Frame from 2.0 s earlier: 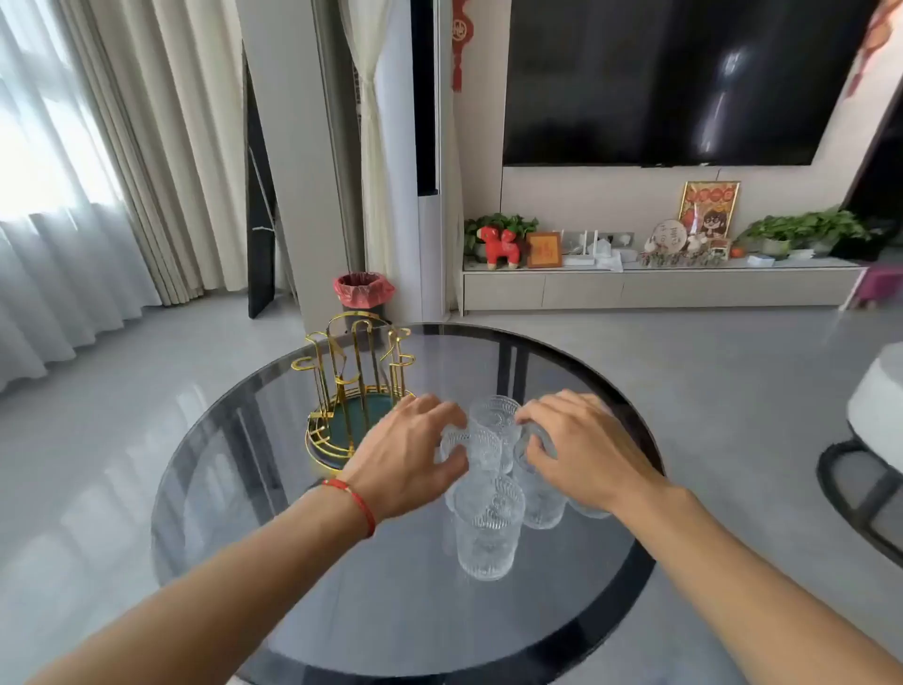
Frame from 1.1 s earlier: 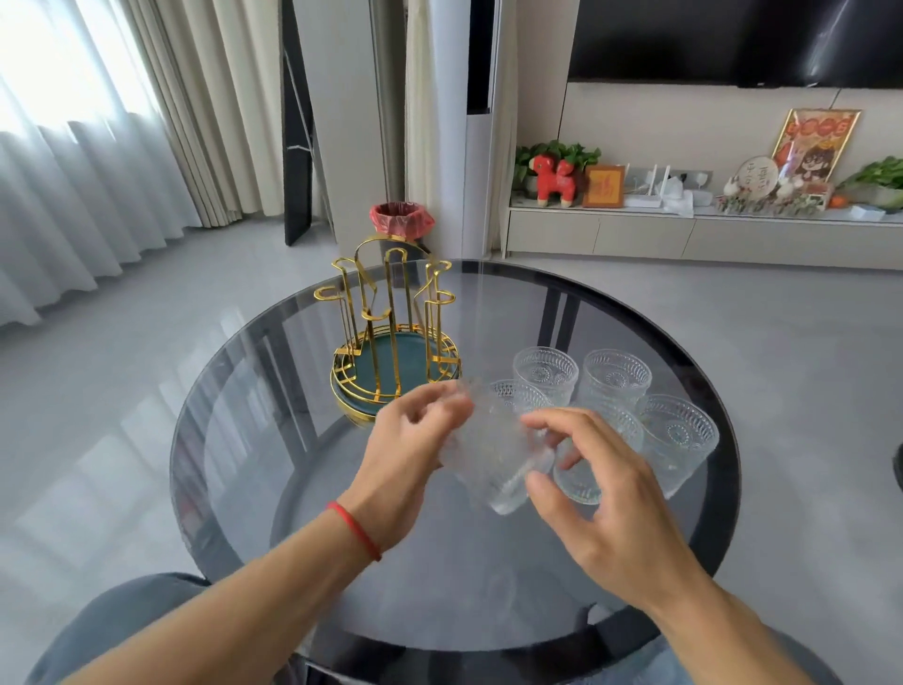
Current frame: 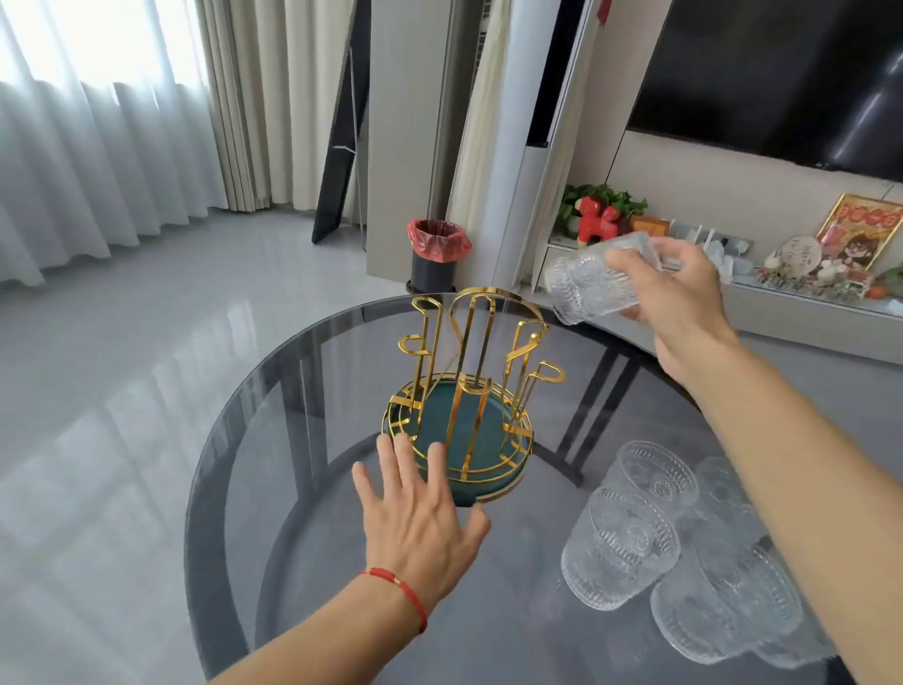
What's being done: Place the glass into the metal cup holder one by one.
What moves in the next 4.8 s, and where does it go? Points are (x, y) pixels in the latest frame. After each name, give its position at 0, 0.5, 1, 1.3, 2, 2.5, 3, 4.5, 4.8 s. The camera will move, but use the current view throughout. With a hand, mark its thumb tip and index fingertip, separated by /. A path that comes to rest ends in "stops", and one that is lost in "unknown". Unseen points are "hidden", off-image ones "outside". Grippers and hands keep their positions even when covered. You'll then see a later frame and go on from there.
clear ribbed glass: (604, 280) (478, 320) (477, 333) stops
clear ribbed glass: (618, 549) (618, 549) (618, 549) (618, 549) (616, 541) (555, 489) (628, 471) (423, 340) (423, 339)
left hand: (480, 497)/(432, 452) (485, 560)/(444, 503) (481, 517)/(447, 453) (484, 537)/(464, 500) (654, 580)/(613, 462) (531, 452)/(550, 455) (444, 459)/(435, 446) (458, 517)/(469, 456) (462, 499)/(464, 463)
right hand: (606, 251)/(635, 242) (477, 322)/(469, 275) (486, 337)/(459, 298) (548, 282)/(531, 256) (657, 491)/(636, 472) (623, 501)/(602, 465) (650, 453)/(661, 405) (411, 335)/(402, 285) (475, 327)/(464, 277)

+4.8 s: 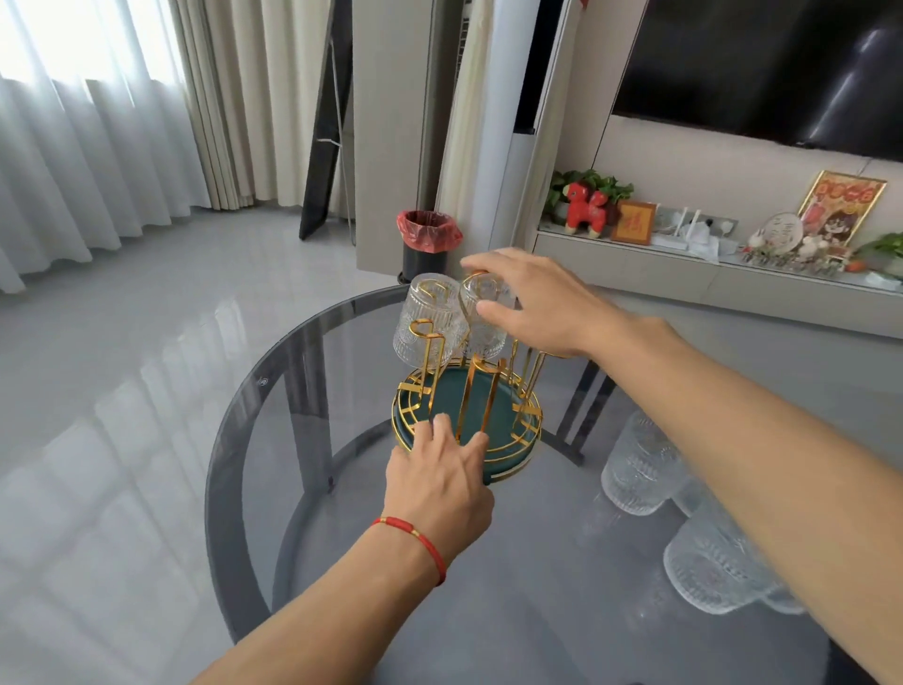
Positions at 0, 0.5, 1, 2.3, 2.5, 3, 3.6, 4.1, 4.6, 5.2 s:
clear ribbed glass: (720, 562) (720, 562) (721, 549) (666, 316) (601, 279) (549, 300) (531, 334) stops
clear ribbed glass: (645, 466) (645, 466) (645, 466) (645, 466) (645, 466) (645, 466) (645, 466) (645, 466) (626, 469) (582, 456)
left hand: (475, 472)/(474, 439) (604, 555)/(622, 505) (657, 580)/(663, 518) (505, 521)/(516, 447) (505, 515)/(512, 454) (505, 514)/(512, 448) (507, 511)/(506, 461) (521, 490)/(519, 465) (597, 511)/(583, 455) (576, 455)/(545, 421)
right hand: (478, 302)/(465, 255) (778, 491)/(770, 474) (716, 562)/(739, 488) (674, 293)/(711, 263) (590, 260)/(618, 218) (550, 306)/(548, 248) (531, 349)/(515, 286) (629, 404)/(632, 384) (612, 502)/(605, 417) (625, 436)/(588, 417)

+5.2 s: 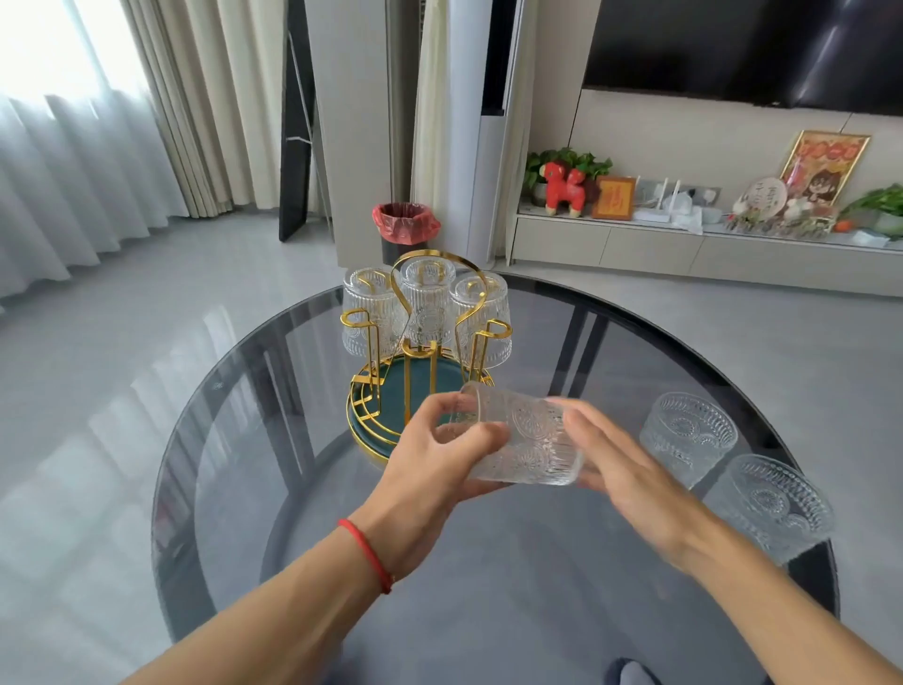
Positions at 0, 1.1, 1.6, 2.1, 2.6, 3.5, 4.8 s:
clear ribbed glass: (522, 438) (341, 325) (358, 358) (365, 355) stops
clear ribbed glass: (766, 511) (766, 511) (766, 511) (766, 511) (766, 511) (652, 563) (490, 339)
left hand: (509, 437)/(489, 406) (455, 519)/(452, 482) (472, 510)/(455, 478) (468, 492)/(459, 468) (528, 524)/(542, 469) (645, 625)/(613, 470) (481, 524)/(466, 480)
right hand: (558, 415)/(531, 399) (321, 319)/(344, 251) (337, 346)/(362, 296) (362, 345)/(385, 309) (657, 478)/(664, 444) (612, 584)/(609, 458) (478, 334)/(526, 267)

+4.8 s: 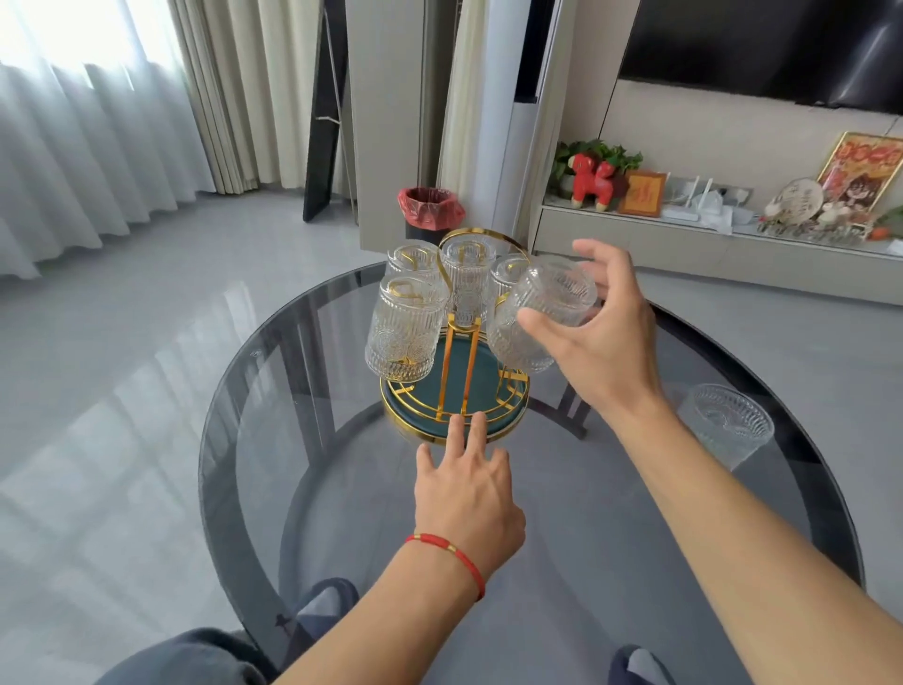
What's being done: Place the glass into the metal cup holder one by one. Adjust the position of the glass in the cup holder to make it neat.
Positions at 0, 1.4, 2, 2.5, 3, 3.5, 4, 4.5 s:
clear ribbed glass: (540, 314) (529, 347) (529, 347) (529, 347) (529, 347) (529, 347) (529, 347) (535, 340)
clear ribbed glass: (722, 428) (711, 436) (582, 454) (555, 360) (480, 320) (460, 358) (475, 354) (475, 354)
left hand: (511, 498)/(496, 456) (562, 474)/(569, 438) (593, 450)/(556, 392) (462, 428)/(482, 402) (493, 504)/(482, 465) (500, 507)/(487, 469) (513, 464)/(515, 449) (501, 346)/(490, 312)
right hand: (522, 311)/(573, 247) (677, 433)/(749, 400) (565, 506)/(577, 400) (584, 366)/(585, 304) (462, 316)/(485, 249) (433, 343)/(460, 304) (542, 339)/(542, 308) (516, 341)/(540, 292)

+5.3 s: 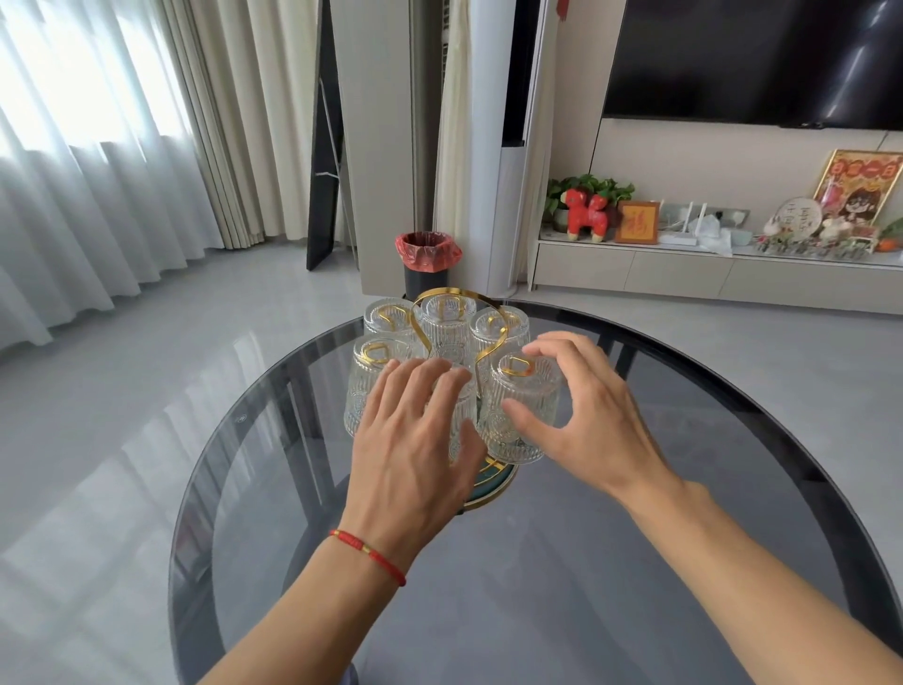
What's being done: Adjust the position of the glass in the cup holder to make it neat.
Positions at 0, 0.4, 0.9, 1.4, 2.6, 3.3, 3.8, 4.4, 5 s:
left hand: (466, 421)/(460, 383) (465, 421)/(460, 383) (466, 422)/(460, 384) (465, 420)/(461, 383) (469, 418)/(456, 375) (467, 418)/(451, 373) (460, 417)/(443, 372) (468, 412)/(442, 366) (461, 408)/(433, 360)
right hand: (506, 400)/(524, 357) (514, 399)/(519, 367) (525, 387)/(524, 370) (518, 389)/(518, 368) (494, 319)/(500, 326) (488, 310)/(527, 315) (499, 315)/(523, 322) (493, 266)/(491, 276) (426, 234)/(431, 311)

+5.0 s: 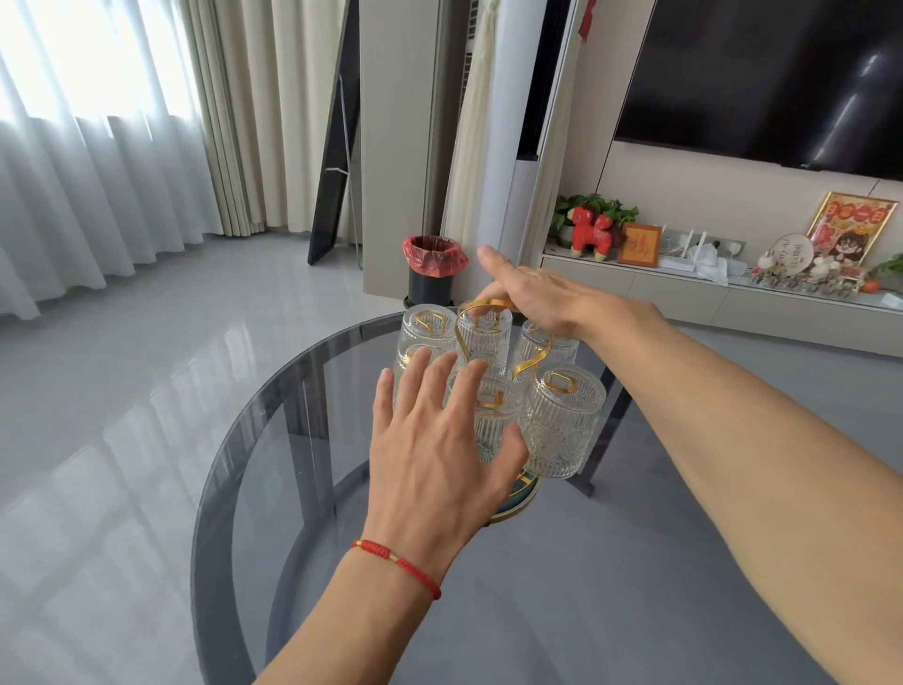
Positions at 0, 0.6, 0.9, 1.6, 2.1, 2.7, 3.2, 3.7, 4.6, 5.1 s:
clear ribbed glass: (413, 380) (413, 380) (413, 380) (413, 380) (413, 380) (413, 380) (413, 380) (422, 394) (410, 396) (411, 398)
left hand: (512, 422)/(478, 371) (510, 422)/(479, 370) (509, 423)/(476, 372) (505, 430)/(485, 387) (504, 434)/(484, 391) (504, 436)/(486, 394) (511, 417)/(482, 381) (436, 394)/(408, 334) (438, 407)/(394, 344) (441, 406)/(401, 343)
right hand: (478, 245)/(468, 321) (478, 249)/(467, 308) (481, 244)/(463, 309) (462, 299)/(436, 316) (433, 298)/(422, 335) (433, 279)/(414, 314) (421, 291)/(412, 323) (529, 356)/(498, 344) (519, 434)/(488, 396) (512, 442)/(482, 391)

